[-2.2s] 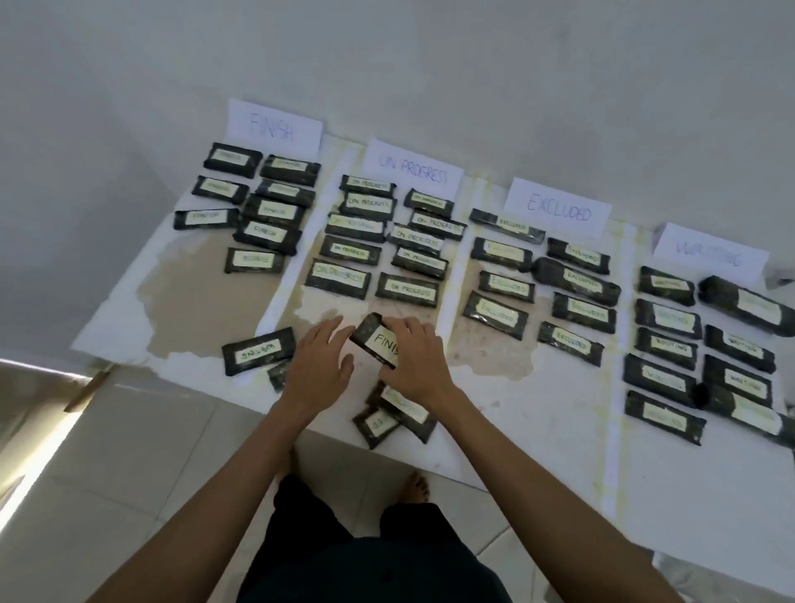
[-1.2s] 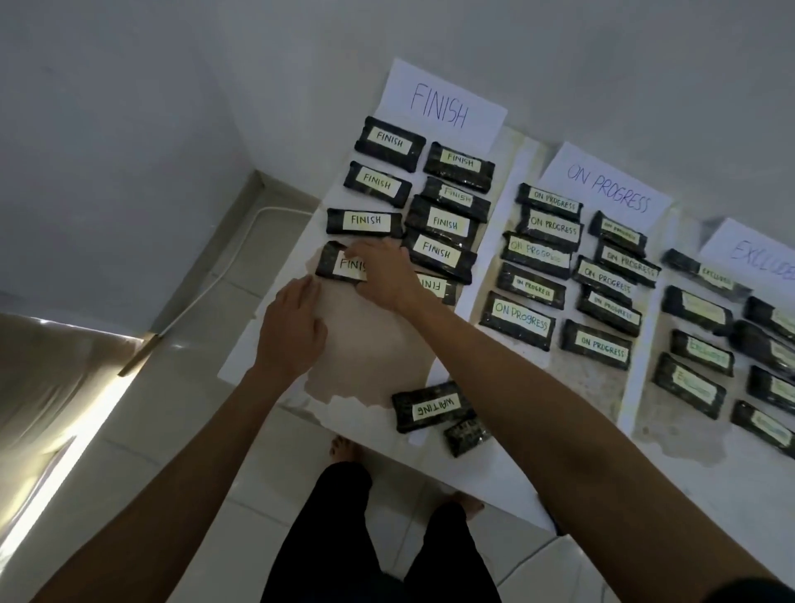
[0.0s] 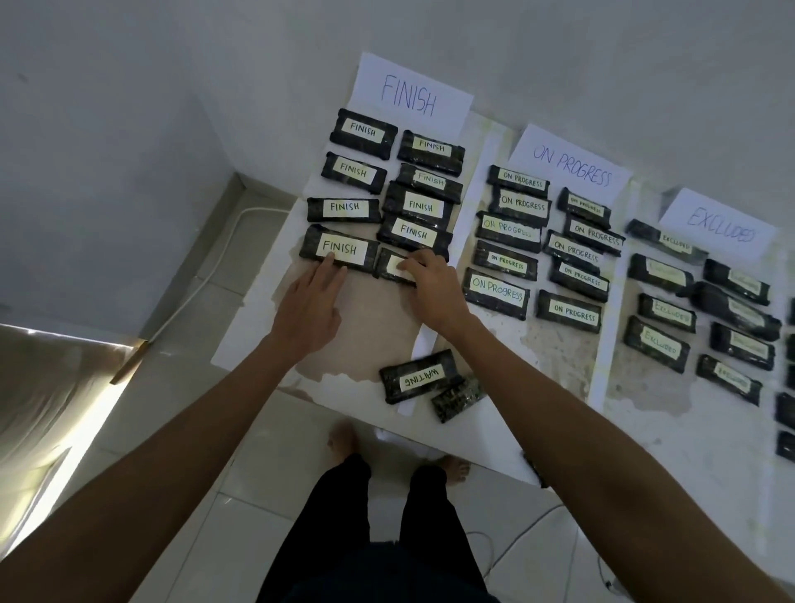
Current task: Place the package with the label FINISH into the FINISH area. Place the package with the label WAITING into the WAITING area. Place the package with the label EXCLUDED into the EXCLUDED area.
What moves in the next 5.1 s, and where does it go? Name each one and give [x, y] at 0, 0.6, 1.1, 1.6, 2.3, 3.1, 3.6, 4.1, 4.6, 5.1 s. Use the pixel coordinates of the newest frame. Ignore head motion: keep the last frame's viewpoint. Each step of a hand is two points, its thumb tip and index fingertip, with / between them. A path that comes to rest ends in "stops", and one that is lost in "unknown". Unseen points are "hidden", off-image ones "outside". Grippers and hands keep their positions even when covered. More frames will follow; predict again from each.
black package labeled WAITING: [420, 377] [422, 370] [478, 354] [579, 383] outside outside outside stops
left hand: [330, 314]/[338, 272] [374, 374]/[378, 343] [467, 393]/[460, 345] [562, 409]/[566, 360] [792, 499]/outside outside outside outside [669, 473]/[672, 450] [552, 451]/[561, 415]
right hand: [423, 286]/[405, 267] [420, 388]/[417, 346] [481, 353]/[493, 347] [648, 396]/[645, 388] outside outside outside outside [721, 495]/[720, 471] [581, 467]/[587, 429]

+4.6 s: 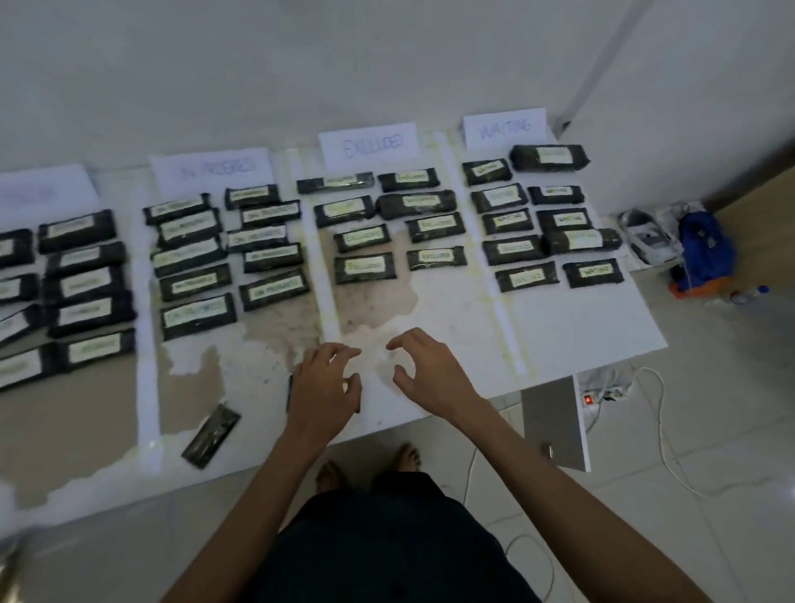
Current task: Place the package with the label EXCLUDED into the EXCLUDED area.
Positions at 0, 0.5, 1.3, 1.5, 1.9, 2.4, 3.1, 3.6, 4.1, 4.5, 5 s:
wide black package labeled EXCLUDED: [320, 393] [319, 392] [432, 300] [440, 288] stops
black package labeled EXCLUDED: [313, 419] [313, 419] [313, 419] [314, 417] [316, 412] [318, 405] [315, 405] [322, 401] [326, 353] [370, 305] [368, 303]
left hand: [352, 377]/[355, 355] [293, 416]/[293, 380] [366, 327]/[369, 295] [382, 318]/[384, 286] [376, 318]/[377, 288] [315, 394]/[298, 369] [305, 405]/[289, 366] [297, 415]/[314, 382] [314, 375]/[305, 346] [359, 327]/[352, 297] [344, 326]/[341, 295]
right hand: [397, 366]/[391, 347] [335, 409]/[328, 374] [435, 323]/[435, 297] [445, 311]/[444, 286] [435, 311]/[437, 284] [364, 368]/[357, 345] [367, 386]/[357, 358] [378, 392]/[367, 366] [390, 392]/[383, 365] [391, 355]/[390, 336] [386, 353]/[379, 332]

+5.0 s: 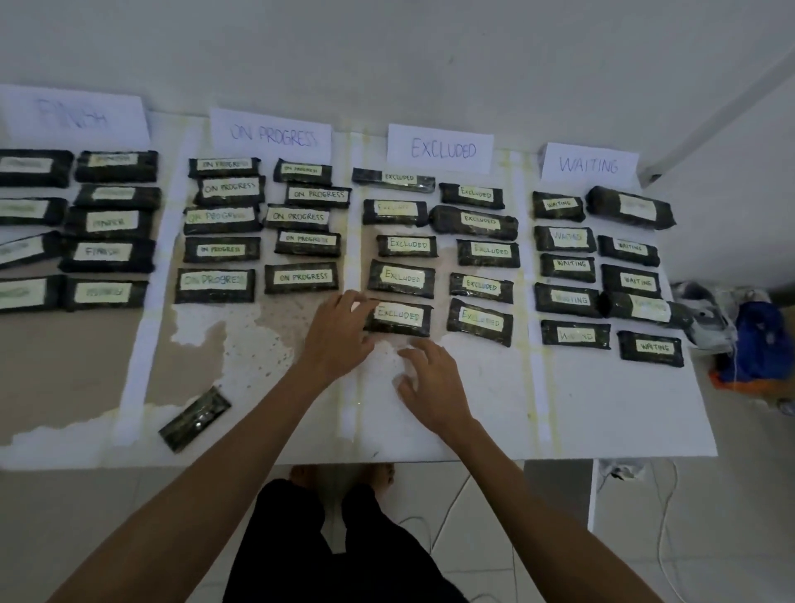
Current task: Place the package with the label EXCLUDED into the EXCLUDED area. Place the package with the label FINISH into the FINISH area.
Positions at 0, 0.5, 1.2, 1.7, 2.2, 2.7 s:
small black package labeled FINISH: [195, 419] [201, 408] [182, 384] [132, 372] [91, 329] [95, 335]
left hand: [366, 338]/[372, 304] [209, 425]/[205, 384] [155, 390]/[166, 368] [97, 371]/[121, 354] [89, 344]/[86, 308] [82, 353]/[92, 315]
right hand: [404, 379]/[402, 354] [297, 389]/[287, 363] [259, 403]/[251, 382] [220, 385]/[214, 360] [178, 367]/[174, 345] [187, 374]/[179, 349]

